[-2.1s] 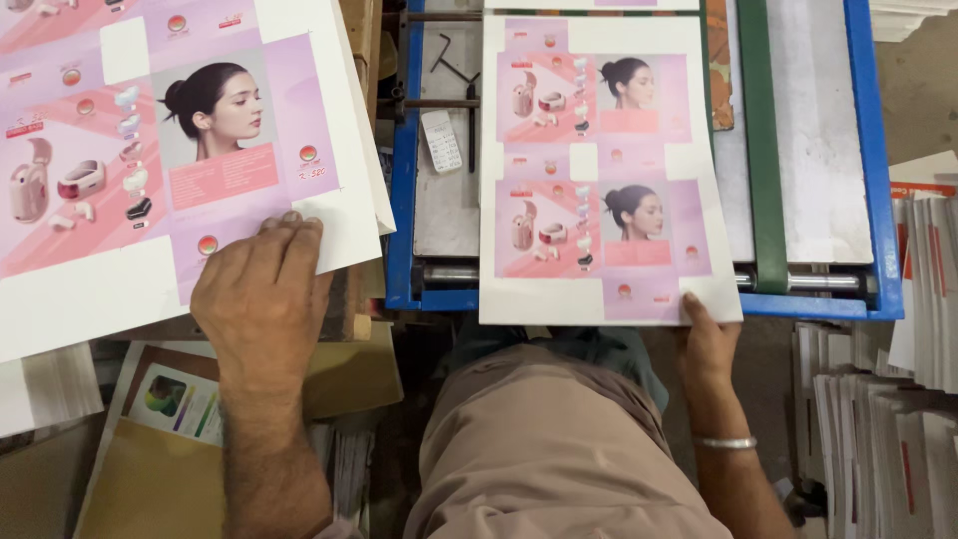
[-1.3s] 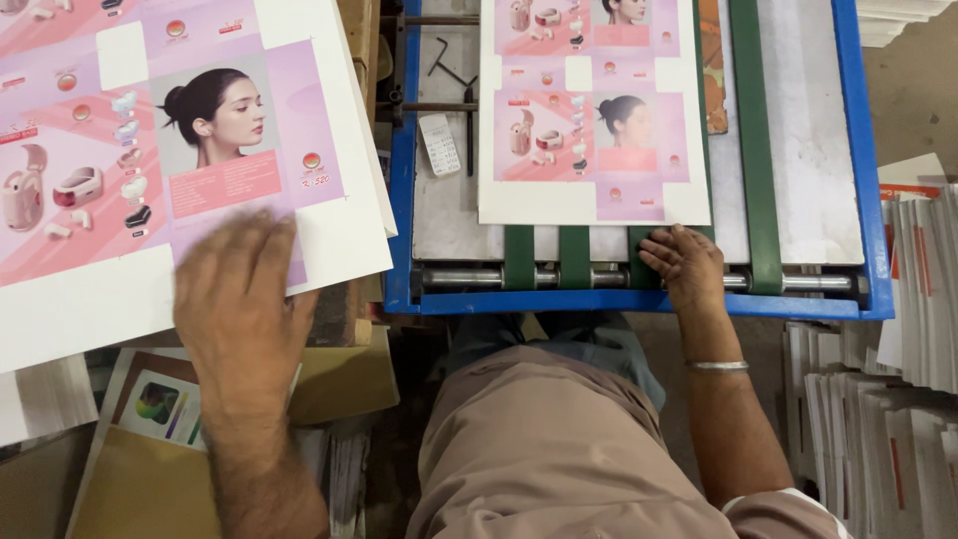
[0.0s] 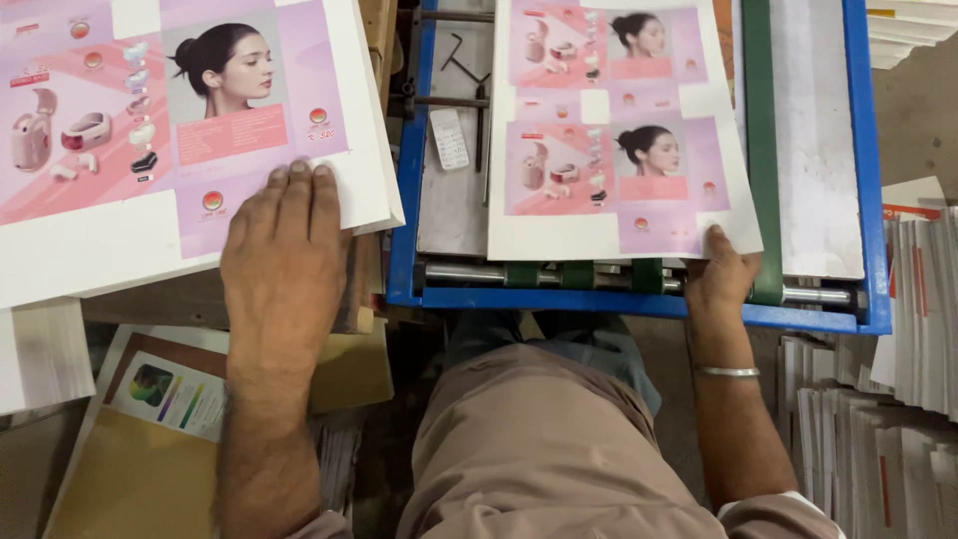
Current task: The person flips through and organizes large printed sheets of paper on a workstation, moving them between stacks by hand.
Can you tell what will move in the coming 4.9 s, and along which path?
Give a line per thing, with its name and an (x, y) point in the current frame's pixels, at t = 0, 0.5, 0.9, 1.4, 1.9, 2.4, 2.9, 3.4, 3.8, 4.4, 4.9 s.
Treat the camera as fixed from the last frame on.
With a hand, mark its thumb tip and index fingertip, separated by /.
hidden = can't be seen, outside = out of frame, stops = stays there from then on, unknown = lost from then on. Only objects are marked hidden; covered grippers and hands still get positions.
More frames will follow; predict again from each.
pink printed packaging sheet: (617, 117) (616, 183) (626, 159) (622, 109) (604, 80) (604, 80) (604, 80) (604, 80) hidden hidden hidden
pink printed packaging sheet: (165, 97) (181, 101) (184, 103) (180, 102) (154, 121) (417, 128) (624, 116) (615, 177) (612, 159) (611, 108) (612, 68)
pink printed packaging sheet: hidden hidden hidden hidden (354, 187) (354, 187) (158, 117) (174, 107) (176, 105) (175, 107) (167, 106)
left hand: (339, 222)/(321, 169) (327, 223)/(325, 194) (330, 225)/(328, 201) (337, 231)/(328, 202) (308, 203)/(298, 154) (503, 298)/(471, 226) (324, 223)/(323, 177) (322, 226)/(326, 195) (325, 229)/(326, 198) (333, 241)/(327, 207) (302, 253)/(293, 201)
right hand: (713, 228)/(736, 212) (692, 326)/(699, 311) (696, 290)/(702, 276) (691, 233)/(679, 233) (657, 233)/(643, 221) (621, 215)/(618, 187) (719, 227)/(739, 213) (702, 319)/(711, 305) (694, 297)/(701, 282) (694, 227)/(681, 229) (678, 249)/(673, 240)

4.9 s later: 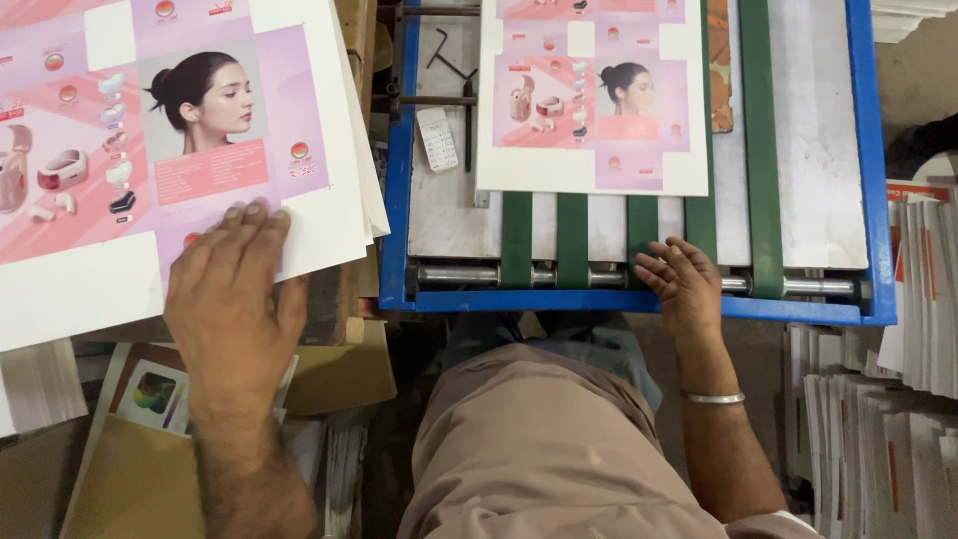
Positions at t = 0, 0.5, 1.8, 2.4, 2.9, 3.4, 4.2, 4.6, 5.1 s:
pink printed packaging sheet: (147, 123) (313, 134) (605, 166) (603, 107) (596, 63) (596, 63) hidden hidden hidden
pink printed packaging sheet: hidden (54, 152) (152, 115) (153, 119) (154, 114) (296, 139) (597, 129) (597, 171) (604, 119)
pink printed packaging sheet: hidden hidden hidden hidden hidden (58, 143) (140, 117) (159, 114) (155, 113)
left hand: (292, 263)/(280, 212) (492, 280)/(487, 225) (308, 239)/(307, 205) (320, 240)/(318, 211) (295, 261)/(295, 205) (530, 300)/(514, 234) (308, 231)/(304, 192) (303, 233)/(305, 210) (313, 237)/(314, 206)
right hand: (675, 245)/(670, 236) (542, 270)/(520, 229) (696, 304)/(706, 285) (688, 215)/(695, 212) (670, 233)/(662, 225) (542, 265)/(514, 238) (720, 244)/(738, 228) (702, 315)/(709, 298) (701, 240)/(707, 231)

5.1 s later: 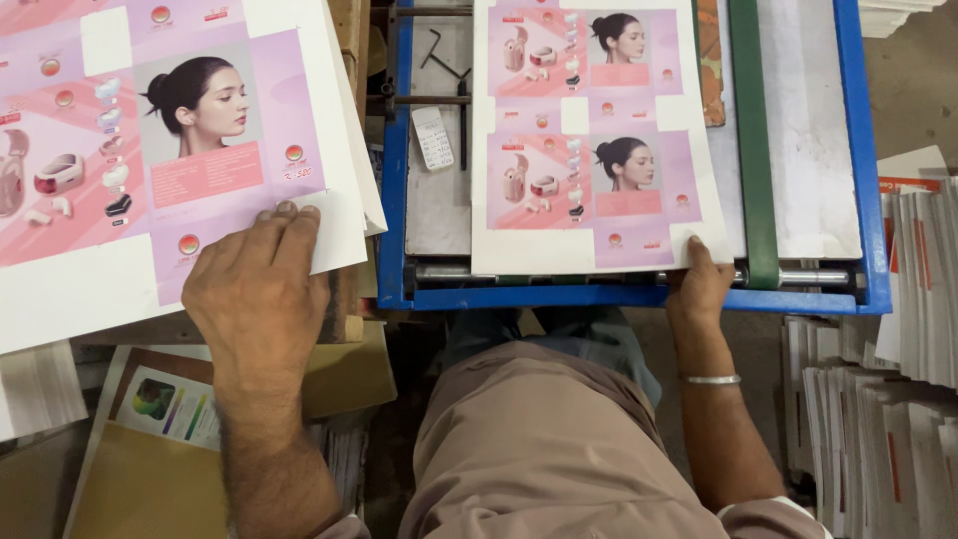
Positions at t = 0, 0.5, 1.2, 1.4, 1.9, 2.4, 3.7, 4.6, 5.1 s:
pink printed packaging sheet: (593, 123) (572, 66) (572, 66) (572, 66) hidden hidden hidden hidden hidden
pink printed packaging sheet: (142, 123) (124, 130) (120, 141) (285, 149) (580, 87) (600, 169) (581, 9) stops
pink printed packaging sheet: hidden hidden (319, 198) (319, 198) (123, 126) (143, 124) (108, 137) (559, 91) (592, 172)
left hand: (305, 244)/(306, 213) (318, 272)/(308, 215) (251, 251)/(237, 209) (473, 283)/(466, 230) (339, 258)/(299, 195) (303, 248)/(300, 220) (272, 270)/(260, 210) (335, 249)/(305, 190) (313, 252)/(306, 218)
right hand: (696, 238)/(701, 229) (682, 232)/(670, 232) (590, 245)/(568, 225) (530, 275)/(507, 231) (694, 208)/(711, 193) (692, 302)/(703, 286) (646, 236)/(634, 230) (693, 210)/(714, 188) (690, 306)/(697, 294)

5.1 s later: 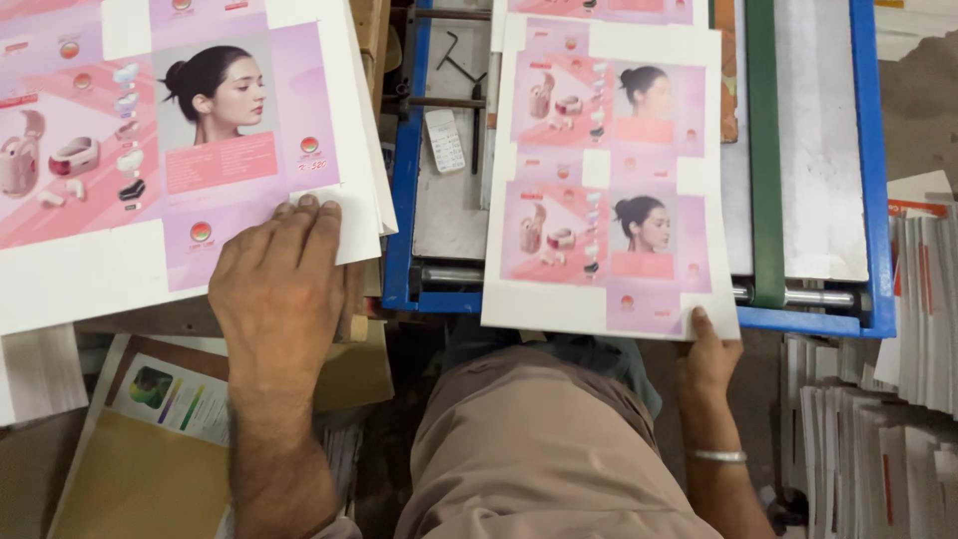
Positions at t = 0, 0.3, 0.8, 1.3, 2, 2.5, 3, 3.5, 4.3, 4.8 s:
pink printed packaging sheet: (611, 174) (611, 185) (617, 126) (618, 72) (618, 72) (618, 72) (618, 72) hidden hidden hidden
pink printed packaging sheet: (157, 117) (161, 109) (161, 120) (159, 119) (339, 126) (599, 121) (600, 195) (616, 155) (600, 69) (600, 69)
pink printed packaging sheet: hidden hidden hidden hidden (75, 125) (143, 106) (168, 111) (166, 111) (162, 111) (142, 124)
left hand: (331, 244)/(327, 209) (319, 237)/(310, 198) (320, 255)/(318, 220) (323, 267)/(318, 209) (519, 334)/(487, 251) (298, 226)/(296, 179) (306, 230)/(305, 210) (315, 246)/(320, 210) (314, 267)/(284, 219) (252, 224)/(244, 182)
right hand: (698, 312)/(705, 300) (692, 321)/(697, 308) (687, 250)/(700, 240) (682, 244)/(671, 242) (571, 246)/(552, 223) (727, 243)/(739, 228) (702, 342)/(711, 325) (706, 281)/(711, 269) (695, 241)/(682, 240) (597, 242)/(577, 219)

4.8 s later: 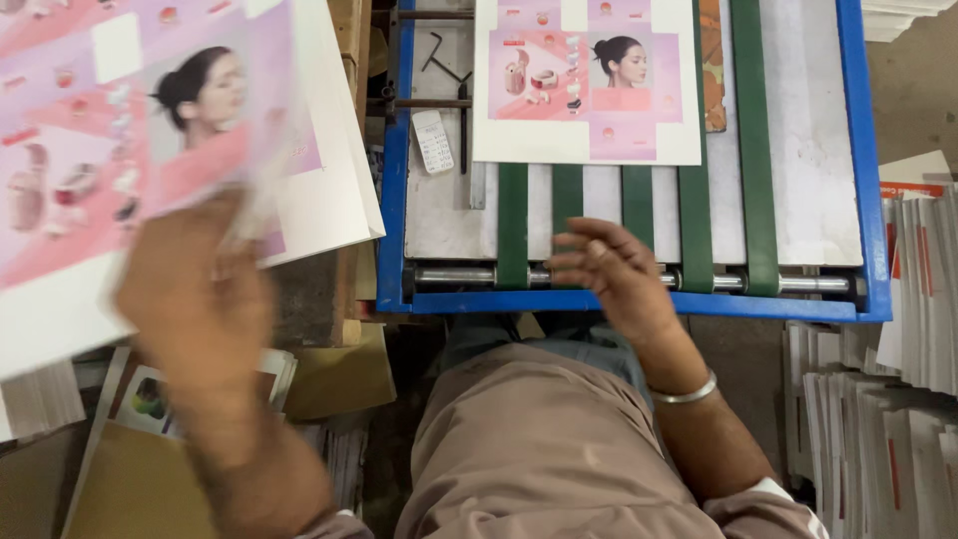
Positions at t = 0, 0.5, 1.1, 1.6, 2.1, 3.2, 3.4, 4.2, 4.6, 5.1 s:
pink printed packaging sheet: (135, 135) (446, 128) (613, 156) (600, 164) (592, 111) (648, 65) hidden hidden hidden hidden
pink printed packaging sheet: (326, 187) (326, 187) (151, 122) (164, 121) (156, 130) (450, 145) (570, 106) (603, 164) (596, 145) (595, 97)
pink printed packaging sheet: hidden hidden hidden hidden hidden (108, 168) (108, 168) (151, 126) stops
left hand: (248, 233)/(239, 190) (436, 301)/(393, 231) (310, 233)/(311, 213) (314, 230)/(304, 207) (311, 245)/(310, 217) (450, 287)/(405, 223) (402, 242)/(355, 187) (349, 250)/(326, 208) (315, 228)/(302, 203) (311, 227)/(303, 213)
right hand: (593, 243)/(572, 220) (635, 214)/(633, 191) (708, 284)/(719, 267) (689, 297)/(696, 281) (674, 227)/(672, 217) (652, 212)/(653, 180) (708, 222)/(722, 200) (702, 299)/(713, 281) (694, 274)/(705, 256) (686, 215)/(675, 210)

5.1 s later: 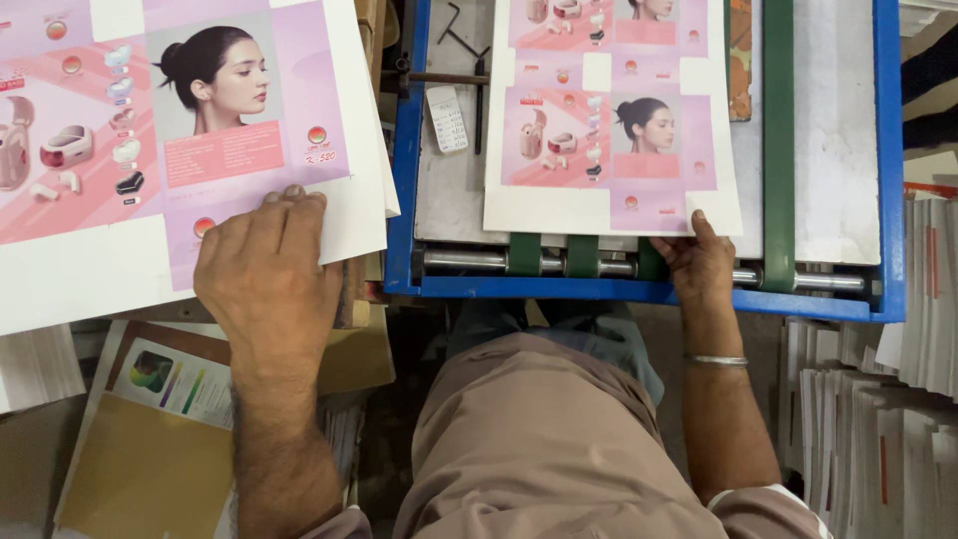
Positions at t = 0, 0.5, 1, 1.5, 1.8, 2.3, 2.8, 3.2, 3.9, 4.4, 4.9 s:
pink printed packaging sheet: (611, 90) (600, 56) (600, 56) (600, 56) hidden hidden hidden hidden hidden hidden hidden
pink printed packaging sheet: (157, 105) (137, 103) (208, 125) (460, 138) (613, 112) (592, 163) (598, 110) (545, 112) (545, 112) hidden hidden
pink printed packaging sheet: hidden (356, 171) (356, 171) (356, 171) (153, 110) (152, 116) (160, 121) (146, 150) (387, 116) (626, 86) (623, 156)
pink printed packaging sheet: hidden hidden hidden hidden hidden hidden hidden hidden (60, 178) (155, 126) (164, 111)
left hand: (317, 218)/(309, 204) (256, 238)/(248, 187) (381, 250)/(376, 194) (406, 267)/(369, 206) (305, 231)/(309, 184) (307, 229)/(288, 191) (311, 223)/(310, 208) (331, 259)/(317, 201) (559, 324)/(535, 249) (331, 208)/(322, 157) (326, 216)/(320, 183)
right hand: (698, 213)/(686, 208) (681, 230)/(672, 225) (570, 250)/(543, 220) (669, 208)/(673, 182) (735, 230)/(754, 216) (702, 299)/(713, 281) (700, 223)/(713, 222) (700, 219)/(690, 215) (584, 227)/(568, 198) (737, 205)/(759, 180) (712, 294)/(725, 275)

